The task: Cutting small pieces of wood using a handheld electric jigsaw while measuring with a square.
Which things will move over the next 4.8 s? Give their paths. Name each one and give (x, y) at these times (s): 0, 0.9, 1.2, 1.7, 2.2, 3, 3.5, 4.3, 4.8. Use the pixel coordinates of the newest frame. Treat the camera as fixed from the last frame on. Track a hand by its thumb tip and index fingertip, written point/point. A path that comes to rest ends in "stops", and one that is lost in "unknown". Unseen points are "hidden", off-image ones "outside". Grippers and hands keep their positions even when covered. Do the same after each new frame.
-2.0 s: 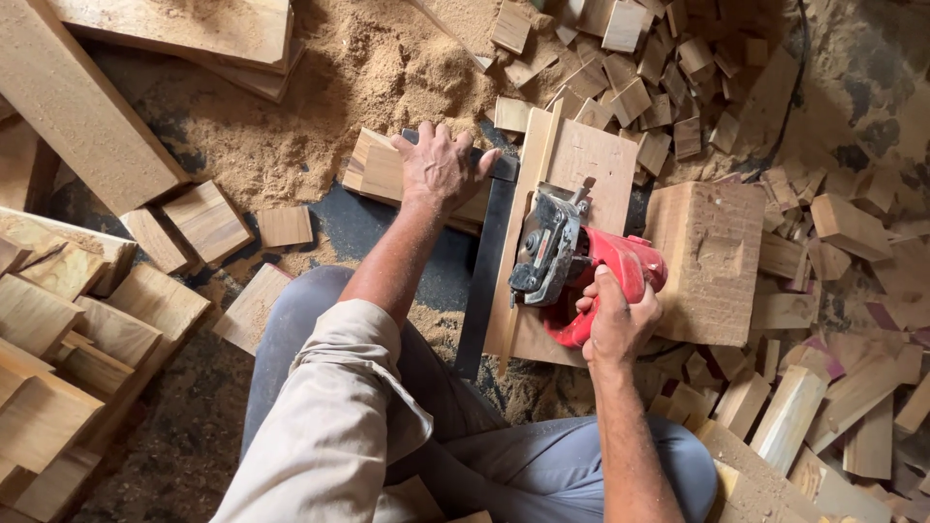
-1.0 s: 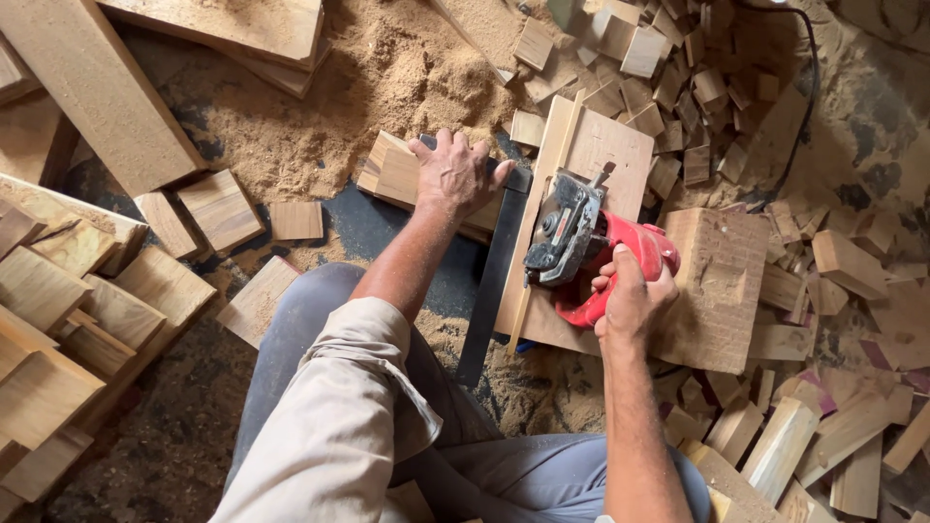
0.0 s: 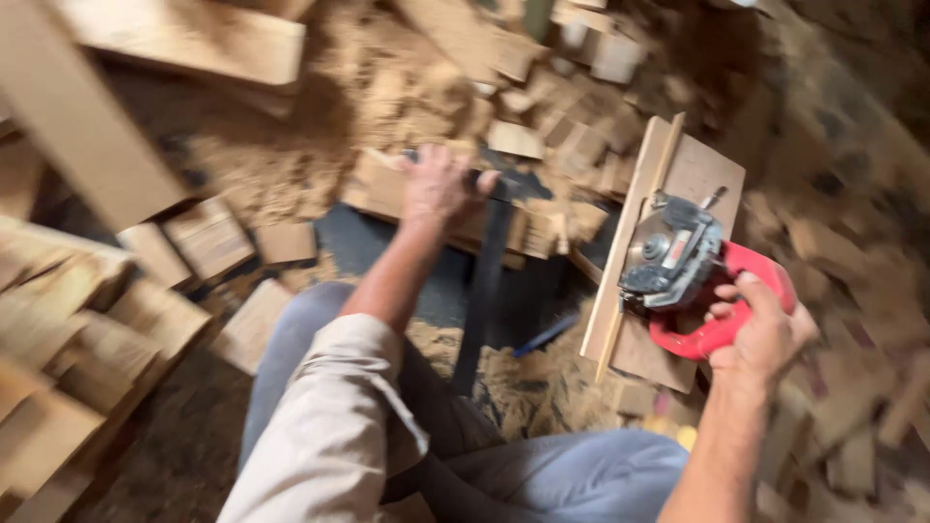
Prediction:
red electric saw with wooden base plate: (687, 261) (571, 266) (565, 249) (570, 205) (715, 304) (704, 281) (697, 272) (715, 281) (717, 281)
black metal try square: (490, 254) (487, 259) (485, 256) (479, 251) (485, 259) (488, 265) (467, 308) (470, 321) (470, 321)
short wooden board with dark grain: (433, 199) (417, 211) (419, 204) (411, 197) (424, 203) (421, 192) (433, 197) (447, 200) (446, 211)
left hand: (492, 175)/(462, 161) (482, 177)/(447, 171) (481, 175)/(447, 169) (477, 173)/(445, 164) (491, 180)/(461, 165) (468, 200)/(415, 166) (422, 268)/(400, 240) (488, 211)/(452, 165) (464, 255)/(457, 179)
right hand: (739, 273)/(737, 265) (593, 279)/(594, 276) (591, 258)/(592, 257) (599, 200)/(600, 201) (747, 312)/(754, 306) (742, 277)/(751, 269) (730, 261)/(730, 257) (750, 277)/(750, 272) (752, 279)/(753, 273)

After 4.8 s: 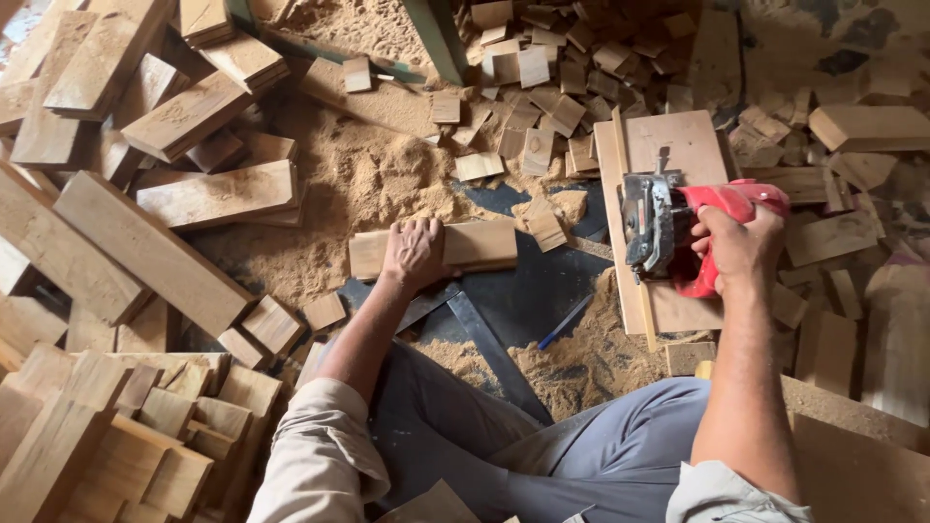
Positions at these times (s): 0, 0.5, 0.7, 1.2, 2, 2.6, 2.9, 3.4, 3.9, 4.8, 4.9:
red electric saw with wooden base plate: (676, 221) (672, 218) (677, 212) (660, 206) (653, 232) (531, 278) (538, 282) (525, 281) (520, 277) (518, 272) (517, 271)
black metal try square: (481, 337) (481, 337) (480, 323) (479, 295) (462, 283) (458, 287) (458, 287) (455, 285) (451, 284) stops
short wooden board with dark grain: (434, 248) (432, 243) (428, 228) (428, 228) (422, 252) (400, 259) (400, 260) (396, 260) (390, 260) stops
left hand: (460, 280)/(435, 220) (451, 281)/(425, 241) (435, 303)/(416, 282) (423, 256)/(420, 233) (448, 232)/(429, 212) (446, 230)/(425, 223) (444, 228)/(423, 224) (442, 225)/(420, 227) (438, 223)/(416, 227) (434, 229)/(413, 232) (434, 230)/(412, 231)
right hand: (705, 206)/(707, 200) (702, 203)/(704, 198) (706, 193)/(711, 187) (685, 190)/(691, 191) (669, 225)/(677, 213) (548, 286)/(553, 278) (553, 290)/(558, 283) (539, 288)/(544, 284) (537, 284)/(541, 281) (533, 277)/(537, 276) (533, 276)/(537, 274)

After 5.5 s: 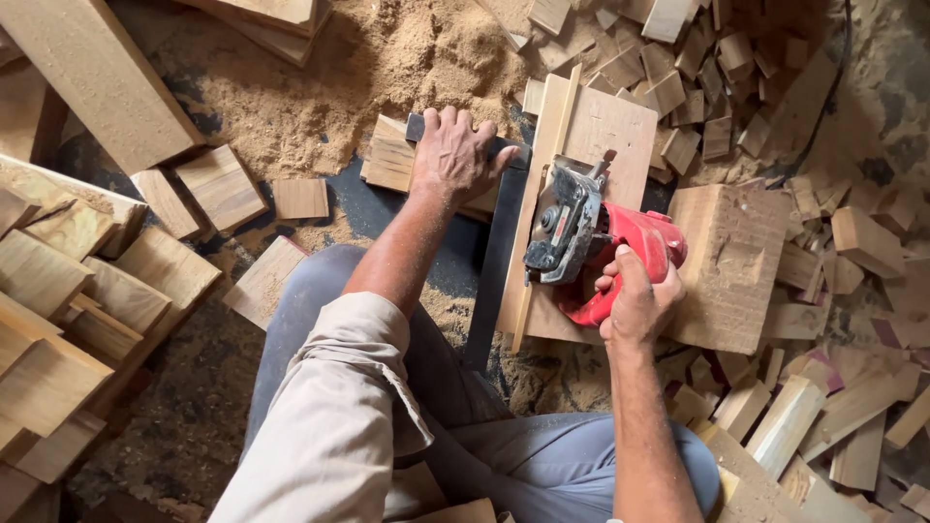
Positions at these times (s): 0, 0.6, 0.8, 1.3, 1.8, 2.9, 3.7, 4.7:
red electric saw with wooden base plate: (587, 224) (584, 204) (580, 194) (630, 164) (804, 284) outside stops
black metal try square: (504, 225) (505, 226) (507, 224) (510, 219) (509, 216) (523, 235) (528, 233) (668, 155)
short wooden board with dark grain: (439, 167) (439, 166) (440, 165) (451, 159) (468, 162) (485, 185) (498, 183) (488, 137)
small wooden offcut: hidden hidden hidden hidden (562, 193) (591, 200) (730, 122) hidden
left hand: (516, 150)/(481, 138) (517, 148)/(485, 136) (517, 146)/(485, 131) (521, 143)/(487, 130) (524, 139)/(490, 122) (539, 152)/(501, 134) (546, 154)/(508, 139) (472, 178)/(492, 139)
right hand: (626, 249)/(625, 247) (635, 224)/(633, 221) (639, 211)/(637, 207) (704, 175)/(705, 166) (817, 290)/(822, 278) (589, 233)/(574, 172) (686, 195)/(731, 178) (593, 209)/(597, 222)

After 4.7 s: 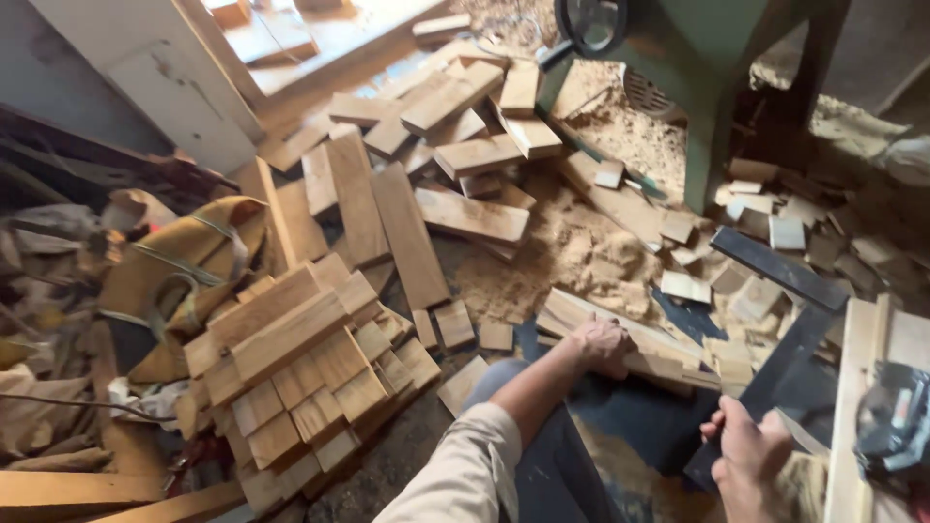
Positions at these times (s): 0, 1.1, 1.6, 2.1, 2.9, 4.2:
red electric saw with wooden base plate: (894, 421) (894, 421) (894, 421) (894, 421) outside (727, 379)
black metal try square: (792, 353) (726, 371) (669, 379) (666, 425) (659, 419) (660, 415)
short wooden board with dark grain: (632, 341) (659, 354) (648, 348) (649, 380) (636, 372) (612, 363)
left hand: (619, 372)/(636, 345) (629, 385)/(652, 321) (653, 332)/(639, 300) (671, 368)/(651, 343) (664, 357)/(651, 326) (663, 361)/(647, 334)
right hand: (728, 398)/(737, 412) (688, 418)/(689, 428) (643, 427)/(648, 438) (633, 483)/(666, 478) outside (774, 465)/(771, 467)

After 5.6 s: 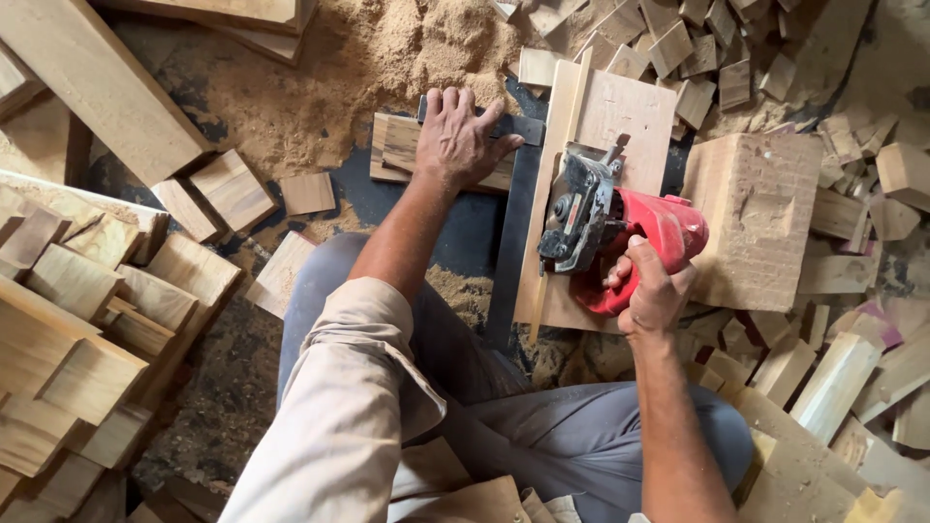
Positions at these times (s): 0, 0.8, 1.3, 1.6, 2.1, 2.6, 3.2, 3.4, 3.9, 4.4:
red electric saw with wooden base plate: (603, 212) (600, 182) (600, 156) (633, 111) (777, 242) (814, 228) (809, 225) (785, 230) stops
short wooden board with dark grain: (453, 153) (450, 150) (451, 150) (461, 146) (463, 149) (484, 148) (488, 151) stops
small wooden offcut: hidden hidden hidden hidden hidden (622, 180) (622, 180) (622, 180) (615, 167) (642, 191)
left hand: (521, 138)/(496, 99) (520, 135)/(494, 106) (519, 132)/(493, 106) (521, 128)/(495, 103) (515, 131)/(496, 99) (529, 128)/(510, 95) (542, 133)/(517, 97) (536, 134)/(511, 103) stops
right hand: (636, 238)/(633, 240) (643, 203)/(639, 208) (649, 170)/(644, 174) (691, 112)/(683, 122) (835, 254)/(823, 257) (875, 237)/(882, 230) (838, 238)/outside (864, 240)/outside (604, 176)/(606, 122) (628, 212)/(649, 189)

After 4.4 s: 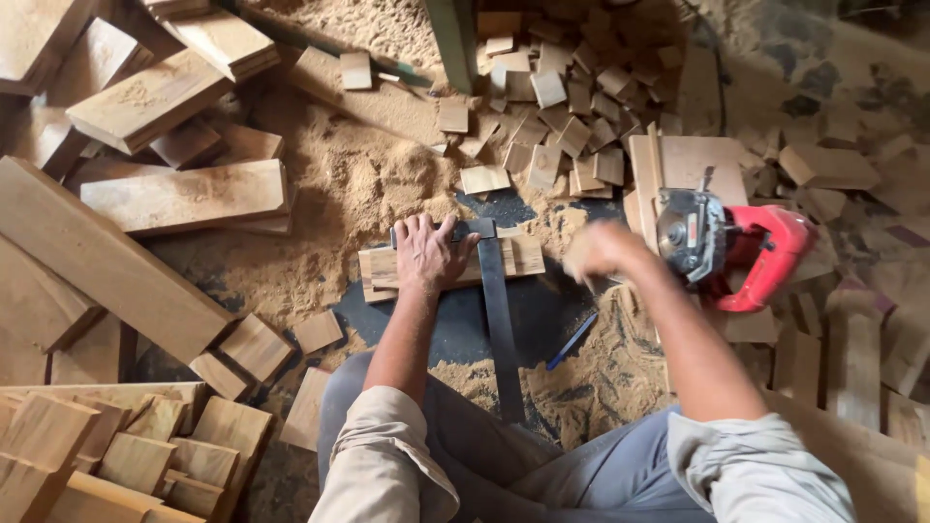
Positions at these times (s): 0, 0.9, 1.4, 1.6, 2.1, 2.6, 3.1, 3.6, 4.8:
black metal try square: (496, 291) (487, 267) (527, 238) (509, 251) (518, 284) (506, 293) (509, 301) (504, 289) (510, 291)
short wooden board with dark grain: (450, 261) (411, 252) (251, 356) (72, 521) (45, 505) outside outside outside outside
left hand: (477, 236)/(451, 222) (462, 275)/(439, 227) (276, 397)/(212, 361) outside (96, 521)/outside outside outside outside/(10, 499) (282, 379)/(226, 359)
right hand: (579, 277)/(589, 254) (486, 313)/(494, 313) (511, 284)/(516, 289) (498, 298)/(505, 301) (509, 327)/(515, 329) (498, 351)/(505, 355) (493, 359)/(512, 371) (489, 348)/(513, 359) (486, 347)/(514, 337)

